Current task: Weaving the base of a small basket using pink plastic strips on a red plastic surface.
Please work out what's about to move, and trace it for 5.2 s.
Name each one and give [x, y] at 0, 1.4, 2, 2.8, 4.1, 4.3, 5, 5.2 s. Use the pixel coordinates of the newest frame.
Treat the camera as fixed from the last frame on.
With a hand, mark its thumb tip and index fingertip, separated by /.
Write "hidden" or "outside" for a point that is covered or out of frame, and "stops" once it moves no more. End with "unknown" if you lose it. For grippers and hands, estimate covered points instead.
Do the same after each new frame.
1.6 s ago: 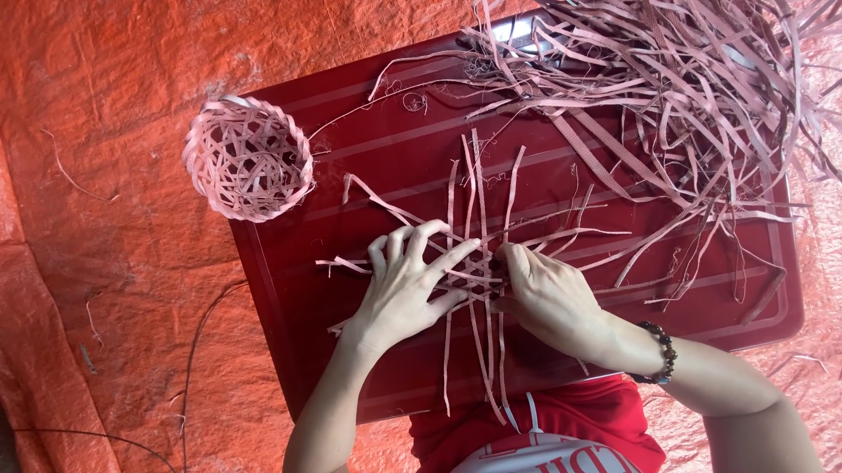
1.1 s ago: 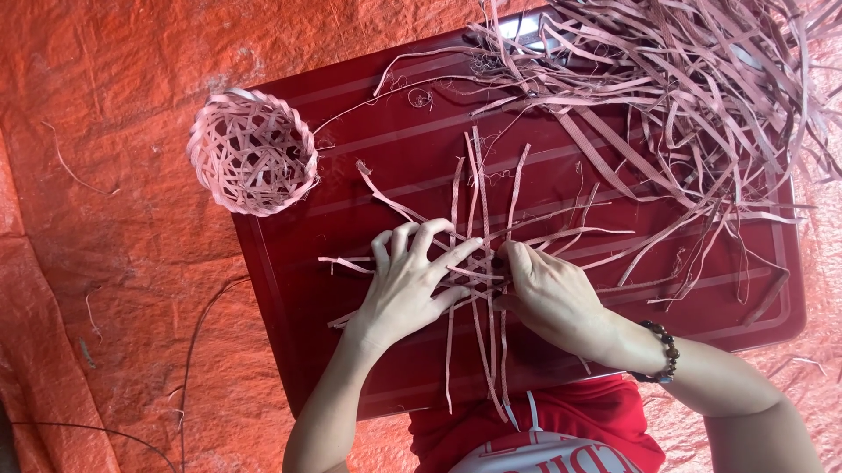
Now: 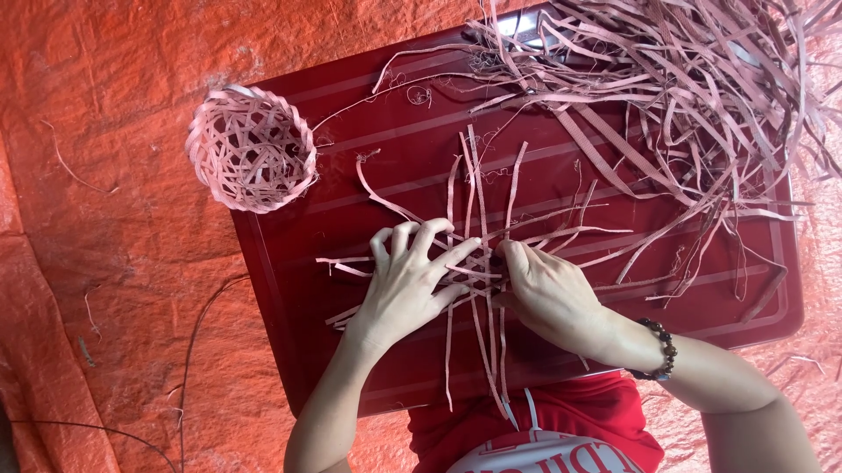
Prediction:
left hand: [459, 291]/[474, 240] [452, 292]/[477, 250] [467, 288]/[454, 251] [461, 291]/[455, 249] [446, 299]/[456, 249] [442, 298]/[446, 242] [450, 313]/[453, 248] [449, 307]/[451, 246]
right hand: [500, 304]/[505, 256] [498, 304]/[491, 264] [519, 272]/[494, 250] [505, 271]/[478, 240] [505, 271]/[484, 244] [492, 281]/[486, 243] [509, 281]/[483, 247] [507, 283]/[487, 246]

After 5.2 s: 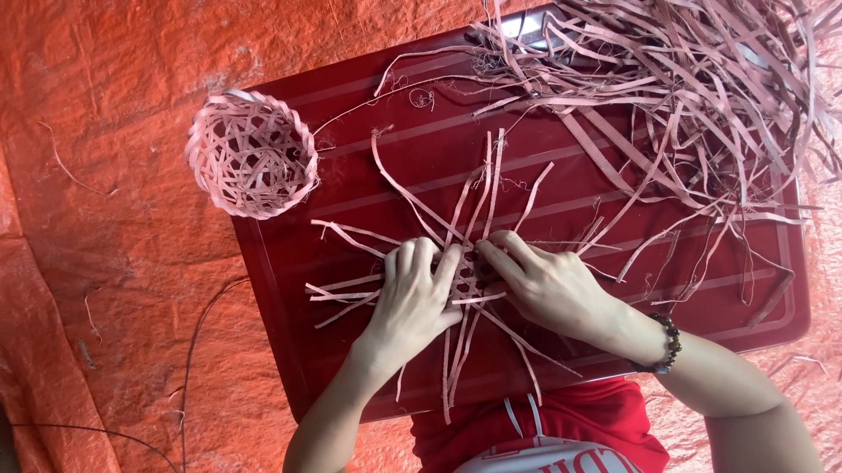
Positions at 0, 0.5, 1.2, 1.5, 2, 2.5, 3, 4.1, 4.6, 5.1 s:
left hand: [451, 312]/[454, 251] [448, 304]/[437, 254] [448, 299]/[442, 257] [454, 302]/[452, 255] [478, 305]/[460, 248] [476, 303]/[459, 254] [474, 306]/[458, 251] [458, 293]/[457, 253] [453, 300]/[454, 246] [447, 300]/[447, 255]
right hand: [510, 288]/[489, 251] [495, 290]/[490, 250] [495, 280]/[486, 250] [521, 298]/[499, 258] [515, 304]/[497, 261] [513, 306]/[497, 260] [504, 301]/[502, 265] [494, 300]/[500, 264] [501, 295]/[495, 256] [499, 294]/[488, 247]

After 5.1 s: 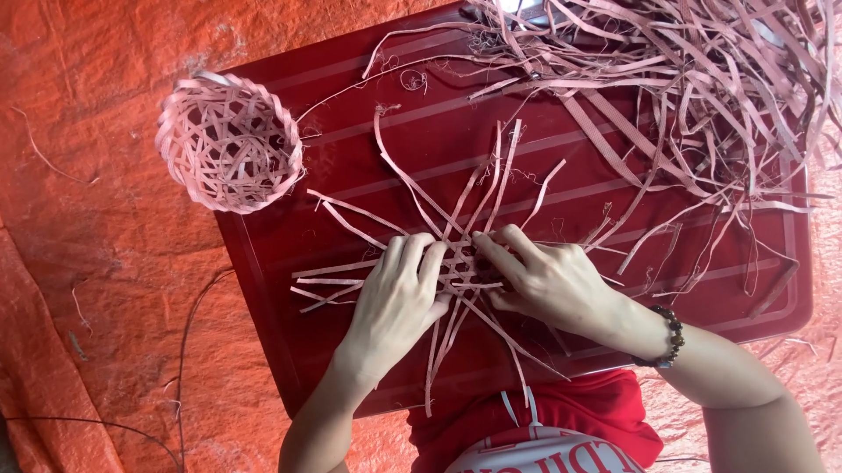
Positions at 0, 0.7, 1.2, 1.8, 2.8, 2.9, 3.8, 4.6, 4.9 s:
left hand: [442, 295]/[441, 249] [438, 290]/[437, 250] [440, 296]/[437, 252] [457, 313]/[442, 255] [457, 306]/[448, 272] [460, 307]/[449, 268] [470, 304]/[440, 248] [468, 299]/[449, 251] [469, 297]/[449, 251]
right hand: [495, 289]/[484, 240] [498, 294]/[488, 250] [497, 290]/[487, 248] [506, 276]/[480, 255] [513, 272]/[473, 252] [509, 272]/[474, 252] [498, 284]/[479, 248] [489, 287]/[474, 240] [488, 289]/[475, 242]

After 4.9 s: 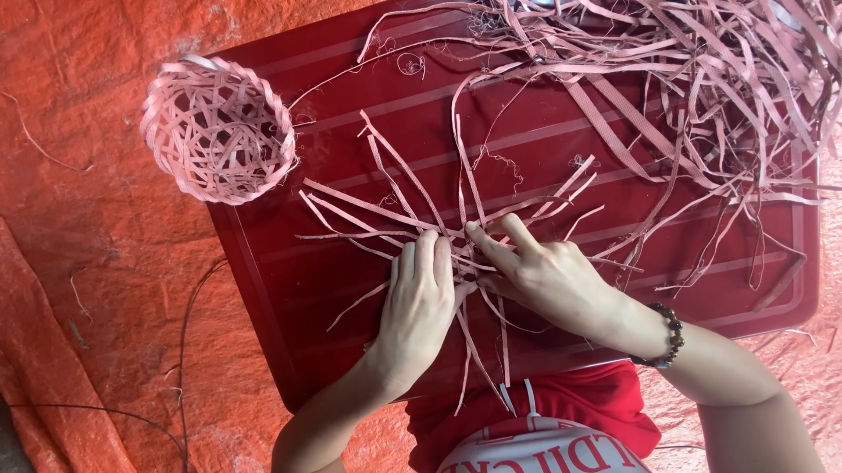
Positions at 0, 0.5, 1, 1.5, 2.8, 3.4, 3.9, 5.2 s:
left hand: [468, 289]/[447, 242] [467, 289]/[448, 245] [467, 290]/[448, 244] [468, 301]/[450, 241] [463, 292]/[455, 249] [460, 291]/[454, 248] [458, 292]/[452, 246] [446, 296]/[437, 221]
right hand: [487, 281]/[474, 233] [488, 279]/[475, 233] [487, 278]/[474, 232] [494, 278]/[476, 242] [517, 279]/[490, 256] [510, 275]/[487, 254] [508, 274]/[484, 253] [511, 277]/[503, 215]

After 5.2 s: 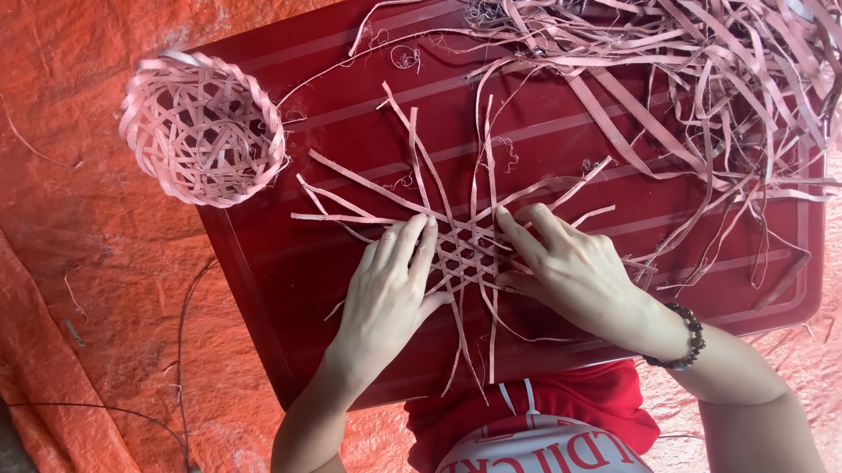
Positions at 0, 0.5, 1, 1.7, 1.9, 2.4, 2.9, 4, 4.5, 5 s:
pink woven basket base: [464, 252] [464, 249] [478, 251] [478, 257] [478, 257] [480, 256] [480, 257] [489, 255] [463, 257] [464, 254]
left hand: [444, 298]/[434, 223] [449, 299]/[436, 224] [463, 260]/[472, 242] [474, 270]/[499, 244] [472, 266]/[487, 240] [478, 267]/[483, 225] [470, 270]/[506, 243] [458, 260]/[480, 243] [437, 270]/[444, 234] [441, 252]/[450, 215]
right hand: [510, 278]/[502, 215] [504, 280]/[499, 221] [520, 249]/[512, 223] [523, 259]/[521, 244] [524, 254]/[528, 242] [521, 250]/[523, 241] [516, 228]/[527, 231] [520, 222]/[529, 219] [512, 268]/[509, 245] [516, 269]/[512, 259]

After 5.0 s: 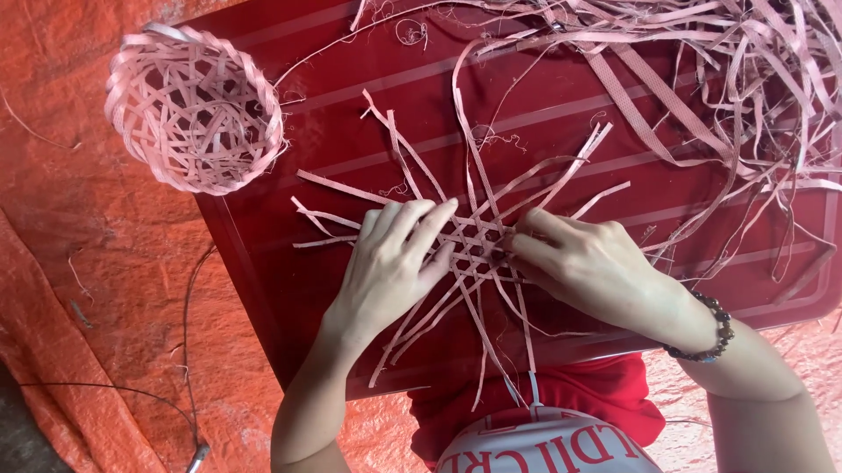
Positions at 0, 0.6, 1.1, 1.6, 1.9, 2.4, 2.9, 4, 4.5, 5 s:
pink woven basket base: [472, 246] [475, 247] [480, 245] [481, 245] [479, 249] [477, 248] [472, 248] [476, 258] [458, 268] [461, 255]
left hand: [448, 242]/[458, 205] [456, 244]/[486, 218] [468, 242]/[476, 223] [480, 250]/[470, 227] [452, 238]/[473, 223] [473, 266]/[486, 246] [480, 266]/[482, 250] [437, 236]/[485, 213] [422, 246]/[434, 238] [438, 254]/[435, 239]
right hand: [526, 262]/[523, 251] [526, 275]/[518, 274] [523, 277]/[519, 278] [522, 275]/[514, 276] [523, 276]/[506, 272] [521, 277]/[506, 273] [518, 277]/[524, 280] [556, 329]/[518, 302] [631, 338]/[606, 304] [442, 216]/[454, 205]

